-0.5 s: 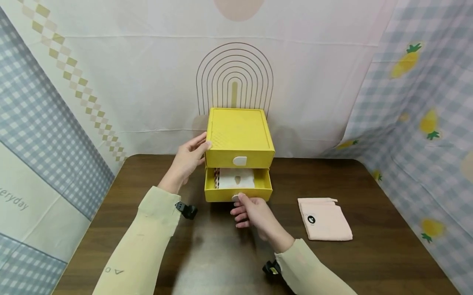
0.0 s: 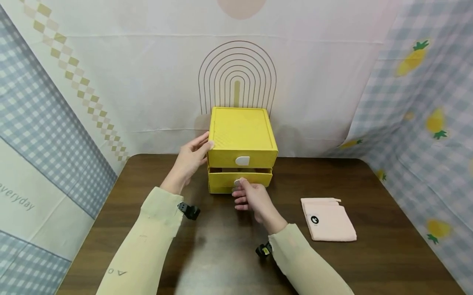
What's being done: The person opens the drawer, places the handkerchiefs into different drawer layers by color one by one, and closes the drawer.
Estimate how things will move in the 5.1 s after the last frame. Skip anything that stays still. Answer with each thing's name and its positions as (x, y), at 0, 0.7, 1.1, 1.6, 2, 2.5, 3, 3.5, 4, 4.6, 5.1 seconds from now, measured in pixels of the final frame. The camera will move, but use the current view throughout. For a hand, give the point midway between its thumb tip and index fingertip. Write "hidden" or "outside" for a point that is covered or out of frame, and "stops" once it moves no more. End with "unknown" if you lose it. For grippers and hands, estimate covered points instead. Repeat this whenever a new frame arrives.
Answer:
yellow drawer with white handle: (228, 190) (228, 190) (228, 190) (228, 190) (228, 190) (236, 187) (236, 187) (236, 187) (237, 187) (236, 187) (237, 193)
right hand: (239, 183) (239, 178) (240, 179) (241, 187) (241, 190) (239, 190) (238, 190) (238, 192) (237, 192) (235, 192) (235, 200)

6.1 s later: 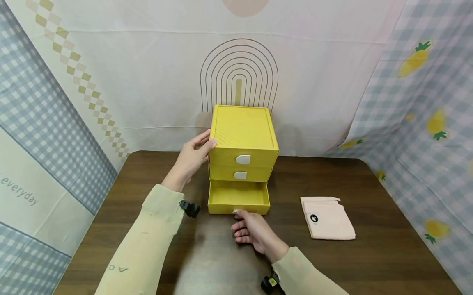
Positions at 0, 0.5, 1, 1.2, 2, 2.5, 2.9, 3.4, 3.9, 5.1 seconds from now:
right hand: (237, 213) (236, 221) (235, 225) (236, 226) (245, 229) (285, 213) (320, 202) (342, 207) (343, 210) (337, 211)

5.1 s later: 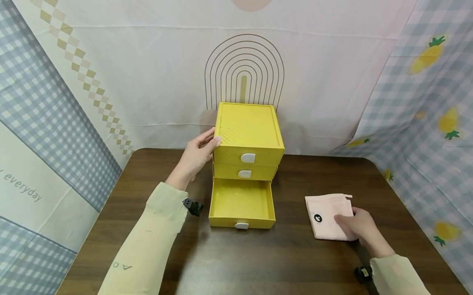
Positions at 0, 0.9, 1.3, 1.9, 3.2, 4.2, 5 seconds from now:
pink handkerchief with black emblem: (331, 217) (320, 208) (296, 204) (259, 199) (238, 199) (242, 200) (242, 200)
right hand: (343, 211) (326, 198) (303, 193) (267, 189) (248, 193) (253, 186) (235, 215)

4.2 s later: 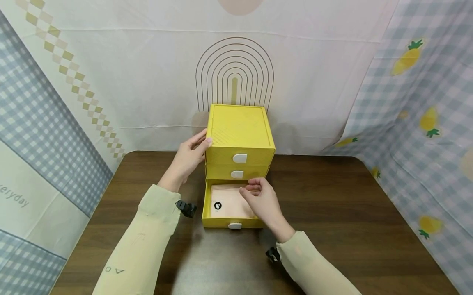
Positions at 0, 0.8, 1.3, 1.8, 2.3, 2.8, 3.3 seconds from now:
yellow drawer with white handle: (235, 218) (235, 218) (235, 218) (235, 217) (234, 214) (233, 206) hidden
right hand: (246, 186) (228, 215) (225, 232) (233, 227) (233, 223) (232, 215) unknown

